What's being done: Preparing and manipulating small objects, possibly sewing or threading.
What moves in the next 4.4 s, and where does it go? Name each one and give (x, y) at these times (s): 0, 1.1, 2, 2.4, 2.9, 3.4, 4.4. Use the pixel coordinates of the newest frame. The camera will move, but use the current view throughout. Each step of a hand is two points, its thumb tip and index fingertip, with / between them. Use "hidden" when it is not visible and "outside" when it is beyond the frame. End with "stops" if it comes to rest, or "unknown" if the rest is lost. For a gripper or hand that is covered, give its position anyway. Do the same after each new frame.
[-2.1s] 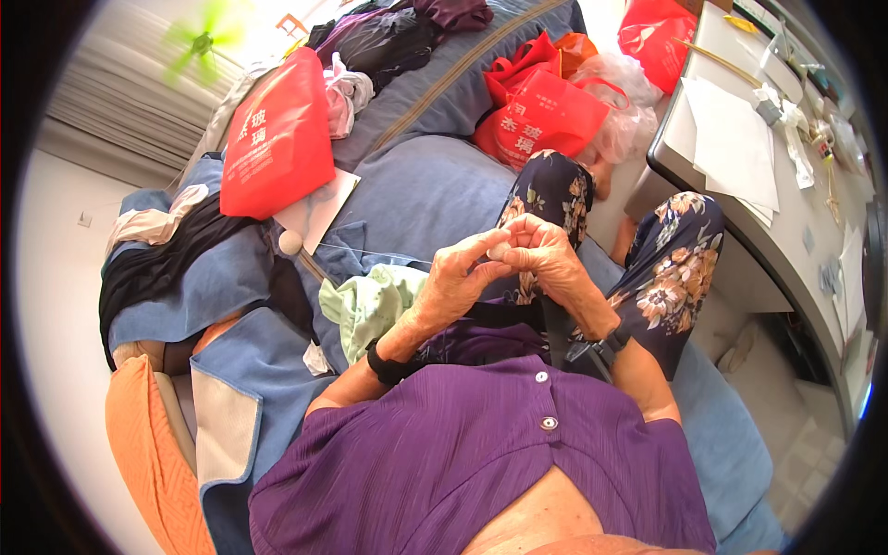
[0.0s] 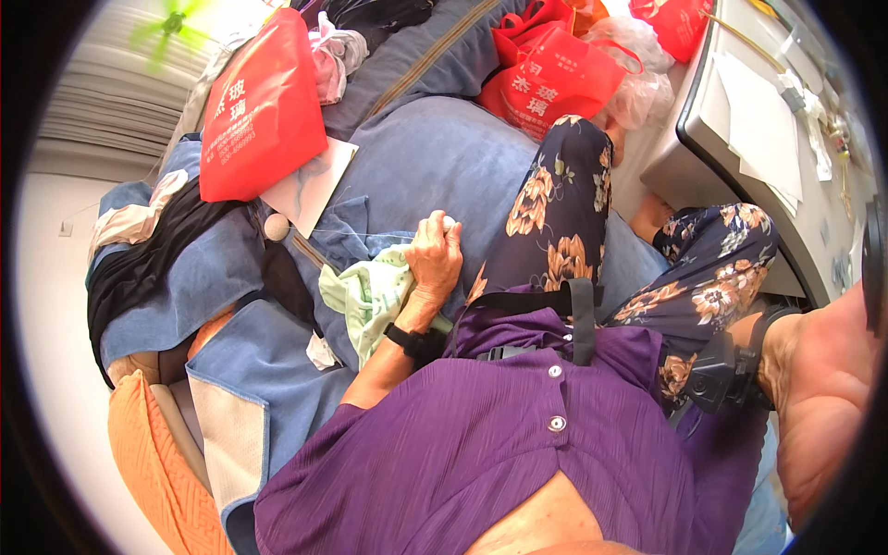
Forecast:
small white thread ball: (448, 222) (448, 227) (452, 226) (454, 223) (453, 226) (448, 223) (430, 209)
left hand: (457, 226)/(442, 213) (455, 231)/(441, 217) (460, 230)/(445, 216) (461, 227)/(446, 214) (461, 231)/(444, 216) (456, 227)/(442, 213) (439, 210)/(430, 202)

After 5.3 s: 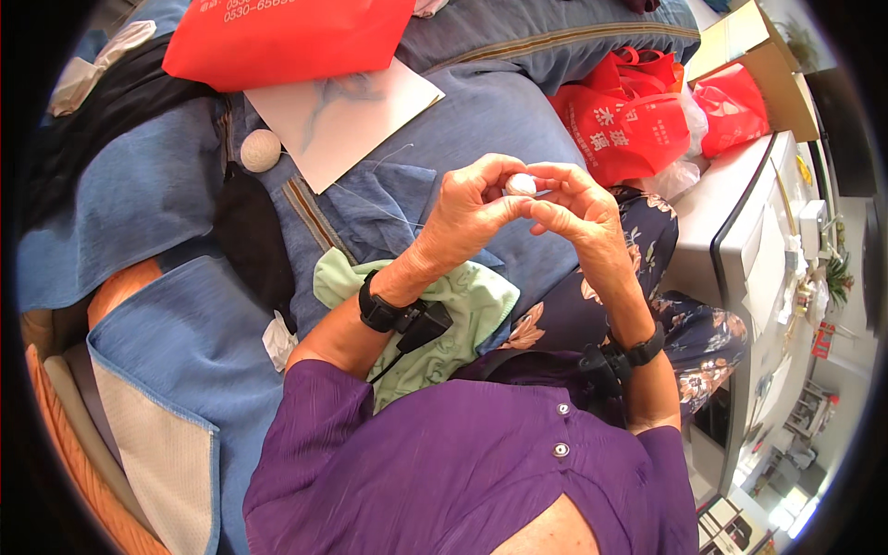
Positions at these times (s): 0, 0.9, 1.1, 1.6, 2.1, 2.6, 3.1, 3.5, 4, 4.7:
small white thread ball: (520, 186) (544, 181) (542, 181) (532, 178) (540, 186) (512, 212) (553, 177) (526, 207) (541, 215) (573, 157)
left hand: (527, 201)/(524, 175) (512, 192)/(513, 185) (506, 184)/(507, 184) (501, 200)/(519, 184) (520, 203)/(514, 200) (501, 182)/(503, 187) (524, 219)/(525, 214) (508, 204)/(507, 199) (509, 194)/(498, 187) (523, 248)/(522, 236)
right hand: (537, 201)/(532, 173) (548, 187)/(545, 171) unknown

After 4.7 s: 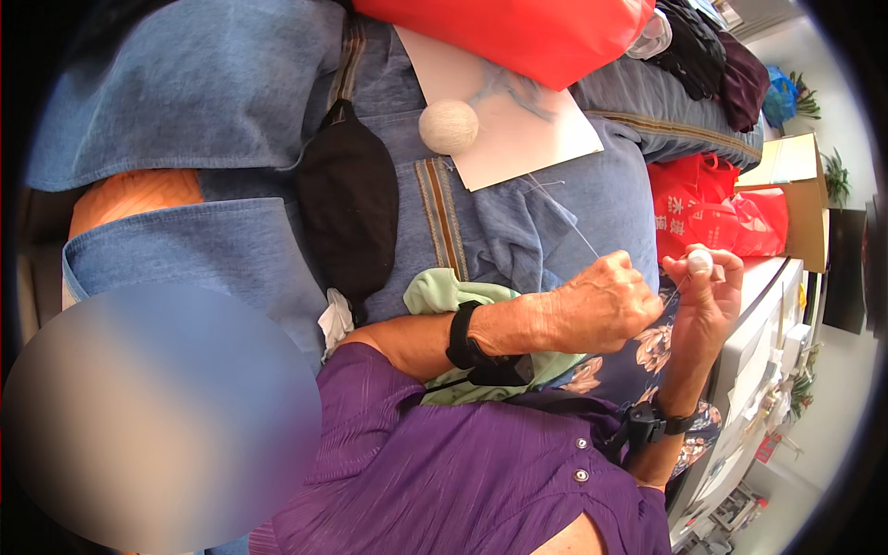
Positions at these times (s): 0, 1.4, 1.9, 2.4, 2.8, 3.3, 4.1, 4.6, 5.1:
small white thread ball: (699, 262) (649, 338) (783, 339) (720, 275) (621, 307) (733, 291) (630, 293) (695, 271) (658, 262)
larger cream thread ball: (448, 126) (401, 96) (399, 108) stops
left hand: (632, 316)/(636, 307) (492, 106)/(482, 97) (589, 203)/(585, 199) (630, 338)/(627, 337) (603, 179)/(613, 198) (625, 248)/(624, 249) (627, 229)/(627, 241) (627, 253)/(627, 256) (636, 281)/(638, 282)
right hand: (704, 268)/(708, 251) (664, 354)/(641, 315) (786, 373)/(787, 328) (716, 280)/(727, 262) (614, 321)/(618, 296) (743, 308)/(740, 266) (625, 307)/(635, 250) (710, 287)/(699, 247) (652, 273)/(656, 241)

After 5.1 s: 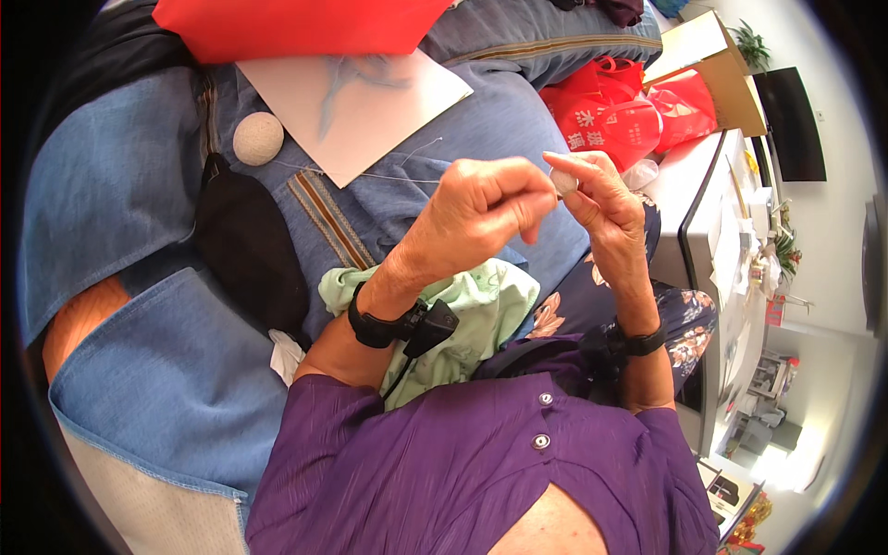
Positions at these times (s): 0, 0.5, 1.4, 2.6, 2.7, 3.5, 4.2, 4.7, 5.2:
small white thread ball: (565, 179) (554, 208) (556, 192) (556, 199) (553, 202) (569, 172) (548, 207) (579, 174) (549, 207)
left hand: (545, 206)/(548, 207) (526, 176)/(527, 178) (535, 189)/(537, 191) (544, 195)/(544, 195) (539, 189)/(540, 189) (546, 218)/(546, 209) (522, 179)/(514, 181) (544, 219)/(536, 222) (535, 181)/(525, 180)
right hand: (563, 192)/(554, 158) (565, 214)/(543, 169) (554, 206)/(545, 167) (554, 208)/(553, 170) (552, 210)/(550, 171) (569, 178)/(566, 153) (556, 220)/(539, 173) (582, 183)/(577, 156) (553, 218)/(548, 183)

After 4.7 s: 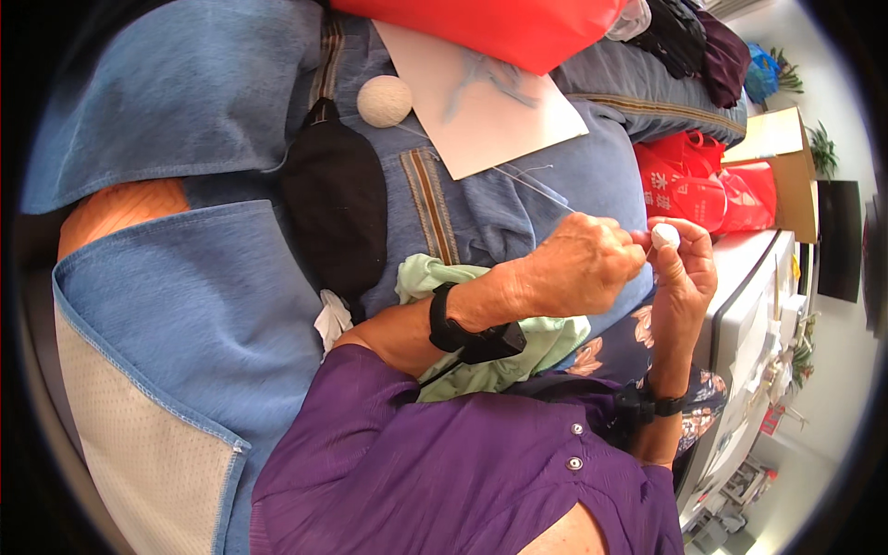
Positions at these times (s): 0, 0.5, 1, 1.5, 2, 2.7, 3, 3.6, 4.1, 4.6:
small white thread ball: (665, 237) (636, 258) (692, 238) (711, 233) (672, 247) (642, 318) (673, 335) (736, 356) (798, 371) (779, 350)
left hand: (623, 267)/(617, 268) (629, 232)/(622, 228) (627, 263)/(622, 261) (615, 250)/(620, 240) (615, 280)/(632, 268) (626, 241)/(626, 242) (630, 261)/(631, 257) (651, 268)/(660, 266) (718, 346)/(717, 340) (749, 430)/(748, 420)
right hand: (667, 246)/(666, 221) (637, 270)/(639, 237) (707, 254)/(692, 215) (723, 246)/(711, 224) (671, 251)/(679, 235) (642, 338)/(648, 272) (679, 354)/(669, 316) (733, 369)/(738, 340) (800, 381)/(802, 355) (775, 355)/(786, 340)

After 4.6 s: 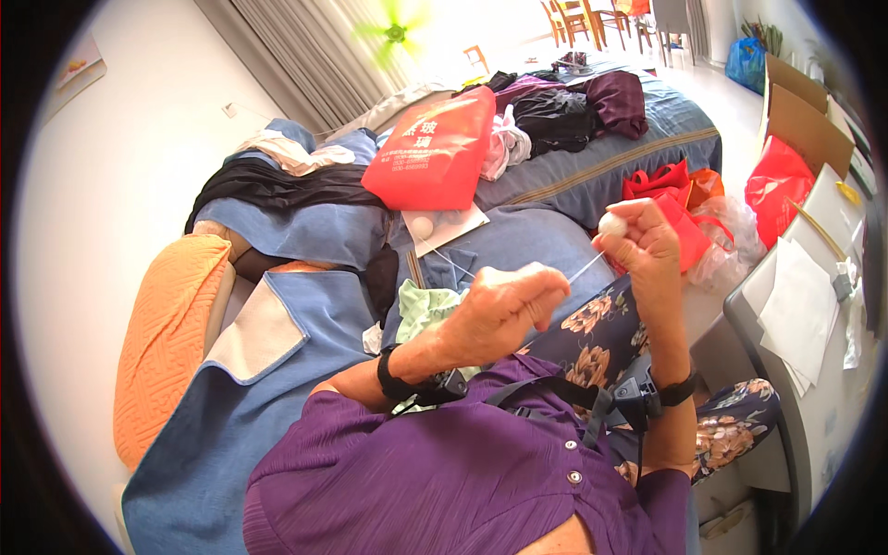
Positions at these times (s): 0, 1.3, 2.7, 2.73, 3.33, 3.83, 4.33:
small white thread ball: (612, 226) (587, 258) (528, 288) (528, 288) (552, 281) (523, 295) (558, 275)
left hand: (555, 294)/(563, 291) (558, 308)/(566, 308) (511, 239)/(514, 246) (513, 239)/(516, 247) (537, 306)/(543, 306) (503, 246)/(507, 252) (535, 309)/(544, 307)
right hand: (607, 232)/(614, 212) (582, 272)/(581, 246) (536, 294)/(522, 276) (534, 292)/(520, 277) (553, 261)/(551, 255) (523, 294)/(516, 289) (569, 254)/(564, 252)

